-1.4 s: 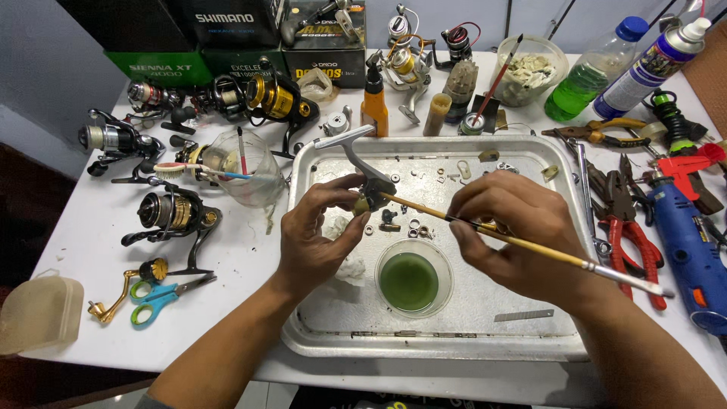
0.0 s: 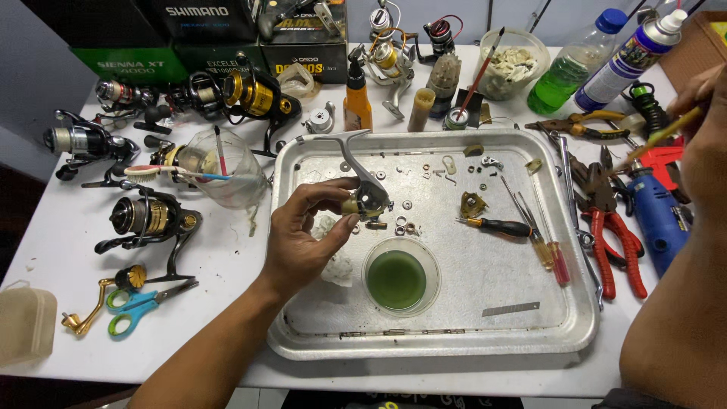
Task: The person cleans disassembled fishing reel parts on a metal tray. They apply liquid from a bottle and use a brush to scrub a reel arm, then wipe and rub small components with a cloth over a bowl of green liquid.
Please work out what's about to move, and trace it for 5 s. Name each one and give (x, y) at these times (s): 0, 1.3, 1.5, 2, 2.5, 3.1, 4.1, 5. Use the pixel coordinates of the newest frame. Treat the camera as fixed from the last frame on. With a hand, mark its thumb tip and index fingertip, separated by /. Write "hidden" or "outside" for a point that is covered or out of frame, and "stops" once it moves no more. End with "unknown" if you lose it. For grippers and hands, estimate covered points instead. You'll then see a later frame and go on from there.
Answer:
long yellow-handled paintbrush: (665, 134) (521, 149) stops
silver reel body with arm: (368, 189) (391, 217) (399, 229) (413, 260) (416, 261) (501, 269) (495, 281) (495, 281)
crumpled white cloth: (337, 261) (337, 261) (337, 261) (337, 261) (337, 261) (337, 261) (339, 243) (339, 277)
left hand: (356, 220)/(346, 197) (369, 244)/(370, 220) (376, 253)/(379, 229) (388, 276)/(398, 255) (387, 274)/(401, 251) (348, 252)/(352, 222) (326, 241)/(331, 245) (353, 278)/(353, 255)
right hand: outside/(694, 97) (538, 124)/(553, 131) (460, 193)/(456, 155) (423, 201)/(423, 211) (426, 201)/(423, 218) (485, 231)/(488, 227) (496, 192)/(498, 188) (493, 192)/(490, 182)

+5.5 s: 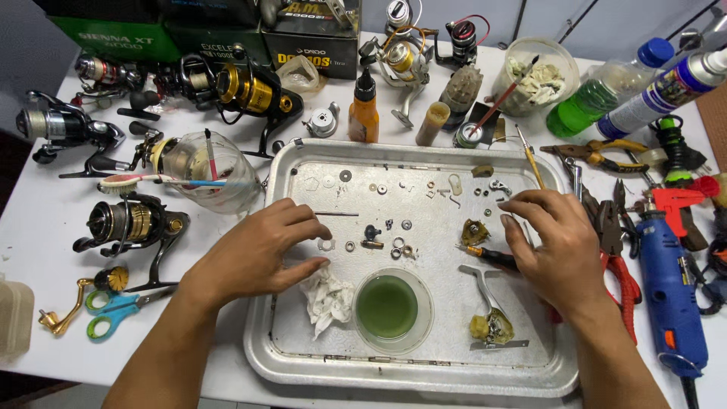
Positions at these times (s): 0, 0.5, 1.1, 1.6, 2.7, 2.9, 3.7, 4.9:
small metal ball bearing: hidden hidden hidden hidden hidden hidden (475, 233) (457, 254)
left hand: (327, 264)/(328, 243) (325, 245)/(321, 231) (331, 263)/(328, 248) (338, 276)/(330, 259) (338, 266)/(333, 252) (345, 273)/(339, 259) (349, 286)/(347, 267) (357, 356)/(381, 280)
right hand: (507, 217)/(503, 208) (531, 201)/(531, 188) (518, 213)/(516, 205) (499, 216)/(496, 207) (475, 242)/(473, 233) (473, 242)/(473, 232) (480, 237)/(479, 228) (465, 258)/(461, 250)

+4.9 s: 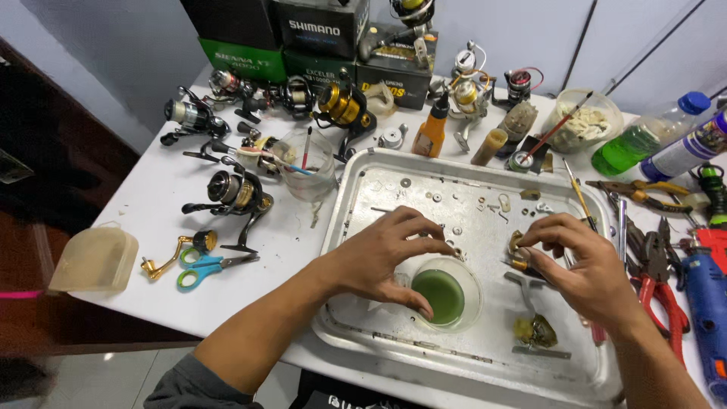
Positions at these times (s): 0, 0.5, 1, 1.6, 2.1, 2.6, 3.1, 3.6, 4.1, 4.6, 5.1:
small metal ball bearing: (517, 250) hidden hidden hidden hidden hidden (449, 269) (440, 267) (439, 269) (441, 268) (446, 271)
left hand: (428, 317)/(453, 254) (429, 294)/(434, 246) (432, 288)/(430, 246) (433, 283)/(429, 245) (433, 282)/(432, 246) (437, 277)/(435, 253) (443, 276)/(441, 266) (434, 276)/(439, 265) (432, 278)/(438, 266) (436, 278)/(439, 268) (441, 276)/(448, 270)
right hand: (524, 252)/(520, 247) (442, 293)/(440, 297) (441, 293)/(436, 282) (438, 280)/(433, 275) (432, 276)/(426, 274) (440, 288)/(442, 278) (458, 275)/(453, 263) (482, 313)/(469, 287) (493, 305)/(470, 288) (497, 307)/(465, 288) (496, 309)/(460, 288)

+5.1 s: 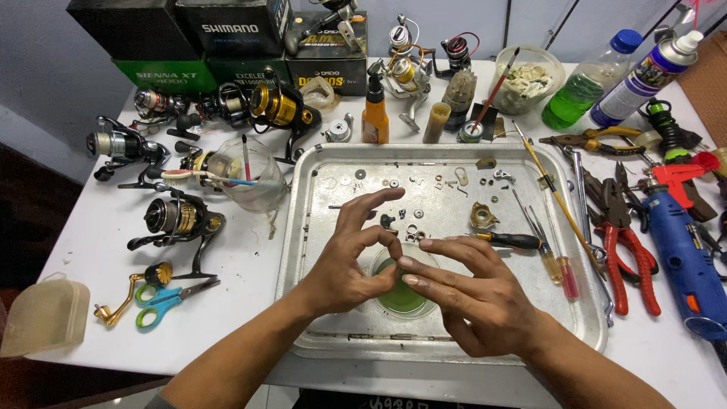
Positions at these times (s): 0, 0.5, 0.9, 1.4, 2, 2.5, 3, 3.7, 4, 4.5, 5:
left hand: (395, 268)/(399, 261) (398, 274)/(398, 266) (397, 276)/(399, 266) (394, 275)/(396, 267) (392, 280)/(395, 269) (393, 279)/(394, 266) (393, 276)/(395, 266) (393, 278)/(393, 267) (388, 280)/(391, 268) (406, 268)/(407, 260) (380, 242)/(382, 227)
right hand: (449, 293)/(408, 279) (457, 293)/(418, 282) (450, 301)/(409, 287) (453, 302)/(415, 286) (442, 308)/(399, 291) (444, 307)/(402, 287) (445, 305)/(400, 286) (440, 311)/(402, 289) (440, 285)/(430, 262) (416, 269)/(415, 258) (407, 274)/(414, 271)

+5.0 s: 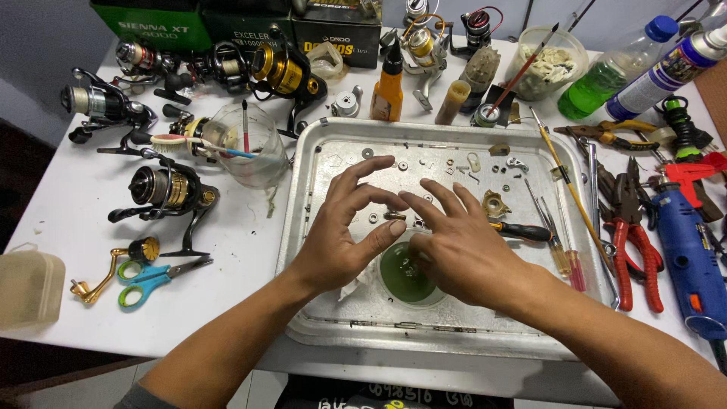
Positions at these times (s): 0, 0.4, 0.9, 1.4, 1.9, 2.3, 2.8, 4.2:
small metal ball bearing: (425, 250) (423, 250) (420, 250) (415, 254) (423, 254) (424, 255) (426, 259) (431, 266)
left hand: (401, 227)/(402, 210) (401, 224)/(401, 210) (423, 262)/(416, 247) (411, 259)/(415, 248) (425, 259)/(426, 252) (424, 260)/(423, 255) (427, 261)/(427, 256) (432, 271)/(428, 264)
right hand: (415, 261)/(422, 257) (419, 257)/(422, 261) (426, 255)/(427, 247) (450, 283)/(435, 265) (473, 292)/(439, 275) (478, 290)/(443, 272) (466, 277)/(434, 261) (448, 271)/(449, 257)

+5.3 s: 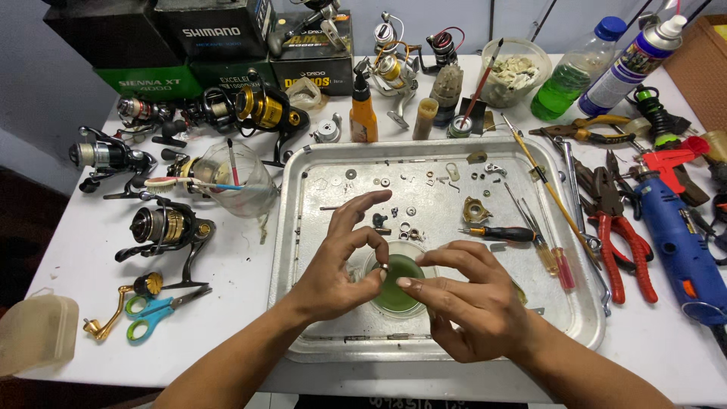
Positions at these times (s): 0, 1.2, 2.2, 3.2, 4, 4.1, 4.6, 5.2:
small olive-brown scrap: (476, 156) (476, 156) (476, 156) (476, 156) (476, 156) (476, 156) (468, 157) (433, 186)
left hand: (379, 276)/(383, 265) (383, 277)/(383, 268) (380, 278)/(383, 270) (384, 276)/(386, 267) (392, 263)/(392, 255) stops
right hand: (440, 300)/(405, 283) (438, 299)/(390, 285) (445, 290)/(412, 273) (451, 299)/(411, 282) (501, 181)/(505, 171) (500, 163)/(503, 150) (486, 154)/(488, 144) (447, 195)/(446, 185)

